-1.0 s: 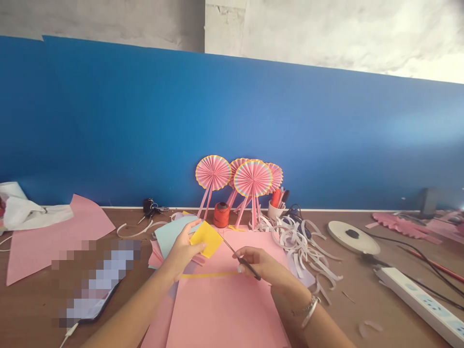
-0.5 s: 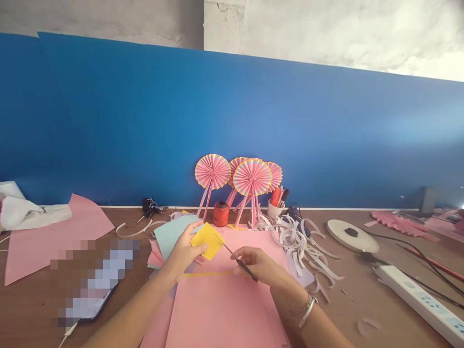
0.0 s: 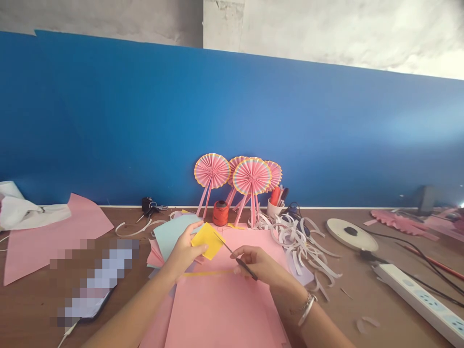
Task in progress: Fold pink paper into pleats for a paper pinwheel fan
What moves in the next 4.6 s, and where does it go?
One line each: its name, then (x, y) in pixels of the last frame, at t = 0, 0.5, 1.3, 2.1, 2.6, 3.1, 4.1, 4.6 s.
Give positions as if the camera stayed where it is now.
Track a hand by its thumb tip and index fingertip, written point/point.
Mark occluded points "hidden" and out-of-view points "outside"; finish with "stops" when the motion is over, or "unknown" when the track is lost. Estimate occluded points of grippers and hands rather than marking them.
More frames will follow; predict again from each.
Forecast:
black-handled scissors: (236, 256) (235, 256) (236, 256) (235, 256) (235, 257) (239, 257) (246, 245) (247, 247)
small yellow paper square: (207, 242) (208, 242) (208, 243) (213, 249) (215, 252) (213, 254) (217, 273) (217, 290)
thin yellow paper strip: hidden hidden hidden hidden hidden (224, 241) (216, 237) (235, 261)
left hand: (210, 245)/(201, 221) (210, 245)/(202, 221) (211, 245)/(204, 223) (215, 252)/(209, 228) (217, 256)/(211, 230) (211, 256)/(209, 231) (205, 233)/(205, 239) (225, 252)/(221, 263)
right hand: (235, 271)/(232, 261) (234, 272)/(232, 261) (235, 273)/(232, 262) (233, 273)/(231, 263) (232, 273)/(231, 262) (236, 271)/(235, 262) (254, 255)/(249, 248) (254, 255)/(250, 248)

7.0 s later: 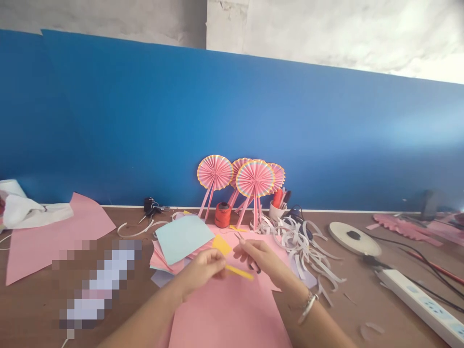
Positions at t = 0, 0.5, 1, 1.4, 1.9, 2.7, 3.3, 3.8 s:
left hand: (231, 262)/(224, 271) (232, 280)/(237, 280) (233, 319)/(246, 307) (219, 318)/(241, 319) (226, 334)/(243, 317) (231, 326)/(242, 317) stops
right hand: (238, 242)/(234, 255) (243, 255)/(247, 262) (248, 264)/(254, 269) (247, 274)/(257, 280) (249, 273)/(257, 280) (251, 274)/(257, 279) stops

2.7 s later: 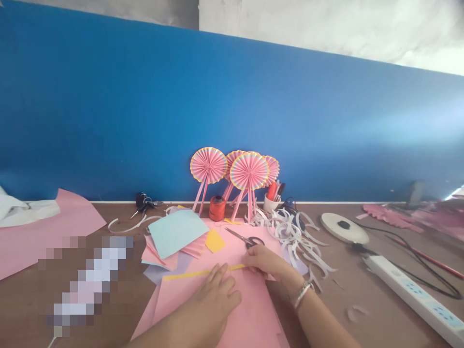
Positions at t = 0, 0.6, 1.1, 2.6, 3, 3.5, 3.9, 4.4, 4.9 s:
thin yellow paper strip: (235, 267) (235, 267) (236, 267) (235, 269) (229, 262) (227, 258) stops
left hand: (225, 315)/(236, 306) (226, 313)/(235, 305) (226, 313)/(235, 305) (221, 305)/(236, 300) (219, 270)/(221, 254) (216, 263)/(215, 269) (216, 265)/(215, 270) (214, 267)/(213, 273) (214, 263)/(213, 269)
right hand: (245, 265)/(251, 269) (247, 265)/(251, 270) (247, 265)/(251, 269) (249, 270)/(241, 264) (244, 256)/(237, 249) (240, 256)/(235, 252) (243, 255)/(236, 259) (240, 238)/(235, 240) (224, 239)/(220, 241)

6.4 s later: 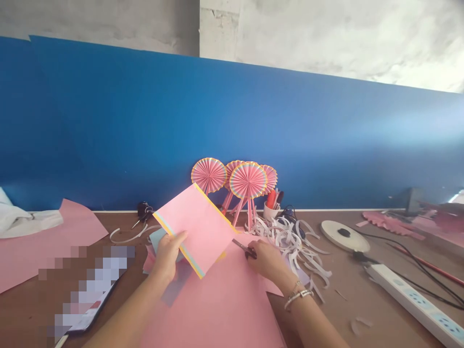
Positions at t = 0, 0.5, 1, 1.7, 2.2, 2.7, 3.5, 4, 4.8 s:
black-handled scissors: (245, 249) (237, 244) (230, 246) (231, 247) stops
thin yellow paper strip: (228, 223) (221, 225) (219, 227) (218, 227) (219, 228) (221, 230) (221, 231) (223, 233) (225, 236)
left hand: (191, 230)/(189, 227) (183, 227)/(181, 221) (182, 228)/(179, 223) (181, 229)/(179, 221) (182, 229)/(179, 223) (182, 231)/(180, 223) (183, 231)/(180, 224) (184, 231)/(182, 224) (185, 232)/(184, 225)
right hand: (253, 257)/(252, 258) (241, 251)/(234, 235) (229, 253)/(225, 249) (230, 253)/(225, 248) (231, 255)/(225, 249) (229, 254)/(224, 250) stops

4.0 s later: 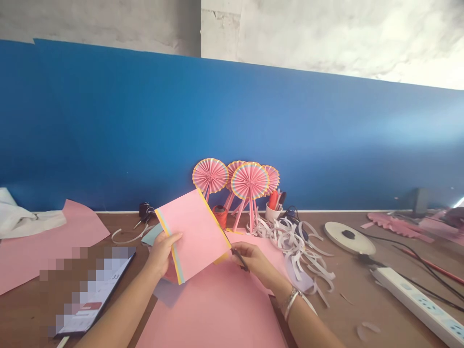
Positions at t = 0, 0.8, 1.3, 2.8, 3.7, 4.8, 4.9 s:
black-handled scissors: (234, 250) (235, 250) (236, 250) (236, 250) (236, 244) (243, 268) (243, 268)
thin yellow paper strip: (224, 234) (226, 237) (228, 241) (232, 247) (235, 255) (249, 230) (248, 234)
pink paper sheet with yellow and blue trim: (193, 235) (194, 236) (196, 237) (201, 242) (205, 246) (219, 245) (222, 253)
left hand: (185, 232)/(184, 225) (187, 233)/(185, 225) (188, 234)/(187, 228) (193, 238)/(191, 231) (196, 240)/(195, 235) (208, 244)/(208, 236) (193, 229)/(196, 228)
right hand: (230, 258)/(227, 254) (230, 258)/(227, 253) (230, 258)/(227, 253) (233, 259)/(226, 250) (231, 252)/(228, 249) (245, 240)/(241, 244) unknown

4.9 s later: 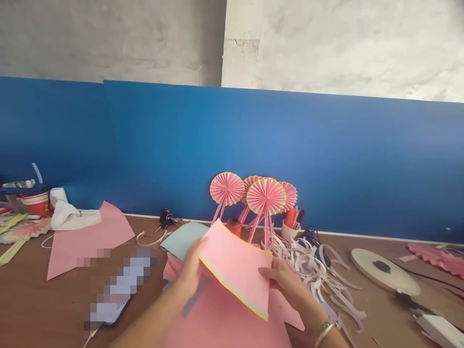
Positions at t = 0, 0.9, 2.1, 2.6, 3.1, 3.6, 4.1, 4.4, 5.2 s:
black-handled scissors: (259, 284) (259, 284) (259, 284) (255, 273) (254, 264) (248, 269) stops
thin yellow paper strip: (263, 251) (245, 294) stops
pink paper sheet with yellow and blue trim: (236, 267) (220, 325) stops
light blue paper sheet: (182, 240) (224, 233) (240, 245) (214, 239) (206, 236) stops
left hand: (208, 240)/(211, 238) (207, 229)/(211, 223) (218, 249)/(223, 241) (201, 236)/(199, 234) (192, 231)/(192, 232) (191, 230)/(189, 230) (192, 231)/(192, 231) stops

